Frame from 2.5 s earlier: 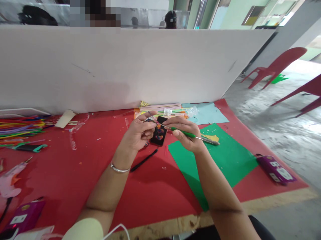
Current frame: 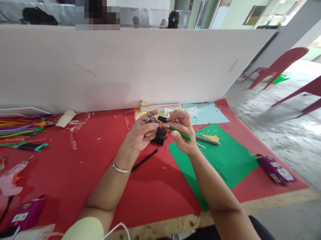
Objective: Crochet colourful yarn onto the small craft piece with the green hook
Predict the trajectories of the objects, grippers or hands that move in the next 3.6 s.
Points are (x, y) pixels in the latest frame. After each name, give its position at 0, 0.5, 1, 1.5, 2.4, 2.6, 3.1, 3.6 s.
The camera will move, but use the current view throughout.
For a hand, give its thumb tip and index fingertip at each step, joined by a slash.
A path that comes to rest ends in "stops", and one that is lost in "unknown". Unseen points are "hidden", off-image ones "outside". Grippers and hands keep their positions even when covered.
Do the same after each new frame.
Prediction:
green crochet hook: (181, 133) (179, 134) (181, 133) (180, 132) (178, 129) (178, 132) (175, 136) (181, 124)
left hand: (160, 125)/(158, 113) (158, 124)/(156, 114) (155, 127)/(156, 115) (162, 123)/(155, 107) (162, 124)/(154, 107) (163, 123)/(153, 105) (165, 125)/(158, 109) (165, 131)/(166, 119)

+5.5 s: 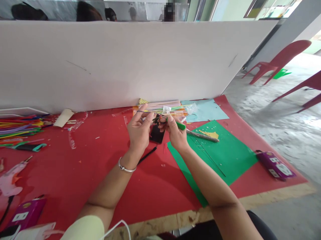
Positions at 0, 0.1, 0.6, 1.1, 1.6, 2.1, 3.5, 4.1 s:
green crochet hook: (178, 124) (177, 125) (178, 123) (180, 125) (181, 125) (181, 125) (181, 126) (172, 138)
right hand: (169, 116)/(161, 121) (169, 117)/(161, 122) (169, 116)/(163, 123) (169, 118)/(163, 125) (170, 118)/(163, 125) (170, 118)/(163, 125) (169, 119)/(162, 128) (161, 129)/(157, 126)

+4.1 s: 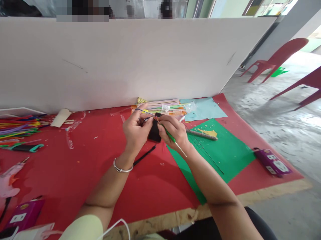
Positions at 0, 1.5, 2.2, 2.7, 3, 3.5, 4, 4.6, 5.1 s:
green crochet hook: (171, 137) (165, 138) (168, 134) (168, 134) (167, 136) (168, 136) (172, 132) (172, 125) (170, 125)
small crochet piece of multicoloured yarn: (155, 119) (156, 118) (152, 124) (151, 124) (150, 125) (150, 124) (149, 125) (153, 126) (153, 124)
left hand: (151, 117)/(148, 104) (153, 115)/(145, 104) (150, 126)/(153, 114) (147, 127)/(153, 115) (145, 127)/(151, 116) (145, 126)/(149, 115) (146, 127)/(150, 116) (153, 123)/(153, 112) (154, 120)/(152, 105)
right hand: (159, 128)/(155, 125) (156, 129)/(153, 121) (159, 140)/(152, 126) (159, 141)/(151, 126) (157, 140)/(151, 127) (157, 136)/(151, 126) (160, 132)/(152, 129) (165, 119)/(155, 126) (164, 119)/(155, 124)

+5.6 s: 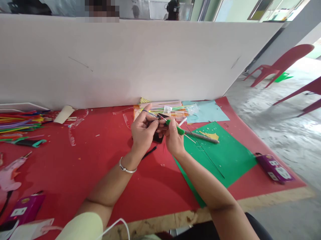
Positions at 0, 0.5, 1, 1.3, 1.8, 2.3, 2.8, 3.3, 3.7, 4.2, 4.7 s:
green crochet hook: (175, 127) (175, 127) (173, 126) (173, 126) (174, 126) (174, 126) (175, 126) (176, 125) (178, 128) (181, 130) (177, 125)
left hand: (159, 119)/(152, 103) (157, 121)/(151, 104) (154, 119)/(150, 99) (154, 118)/(153, 102) (157, 118)/(153, 103) (158, 117)/(153, 107) (159, 117)/(152, 104) (158, 119)/(154, 109) (158, 120)/(155, 110) (155, 122)/(156, 111) (160, 122)/(157, 110)
right hand: (171, 120)/(160, 122) (172, 113)/(162, 123) (171, 113)/(160, 121) (172, 112)/(160, 122) (172, 112)/(161, 120) (171, 113)/(160, 121) (173, 113)/(161, 120) (174, 118)/(162, 119) (171, 126)/(161, 123) (172, 129)/(162, 125) (172, 117)/(163, 117)

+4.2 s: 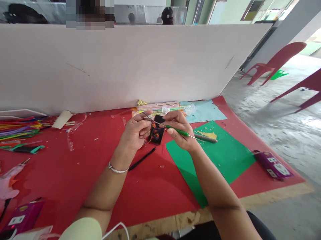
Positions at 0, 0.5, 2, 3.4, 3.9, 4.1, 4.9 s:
green crochet hook: (177, 131) (173, 125) (178, 125) (176, 131) (171, 133) (168, 135) (176, 126)
left hand: (152, 124)/(152, 113) (157, 123)/(154, 112) (157, 123)/(155, 112) (156, 123)/(154, 110) (159, 121)/(148, 104) (159, 121)/(151, 106) (156, 123)/(157, 114)
right hand: (168, 130)/(159, 127) (168, 118)/(160, 118) (172, 122)/(161, 125) (168, 131)/(159, 125) (161, 129)/(157, 123) (156, 136)/(156, 123) (167, 126)/(161, 122)

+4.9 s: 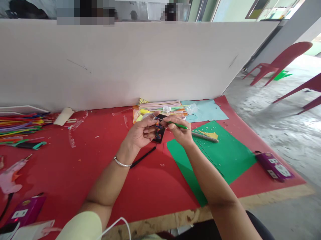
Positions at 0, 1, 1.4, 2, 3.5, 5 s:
green crochet hook: (177, 125) (181, 125) (184, 124) (181, 133) (175, 122) (180, 125)
left hand: (157, 121)/(158, 113) (157, 122)/(156, 108) (157, 123)/(156, 107) (156, 120)/(153, 104) (162, 121)/(150, 101) (162, 125)/(153, 101)
right hand: (168, 125)/(162, 121) (170, 125)/(164, 125) (174, 122)/(167, 123) (166, 130)/(161, 126) (180, 113)/(160, 119) (177, 116)/(165, 122)

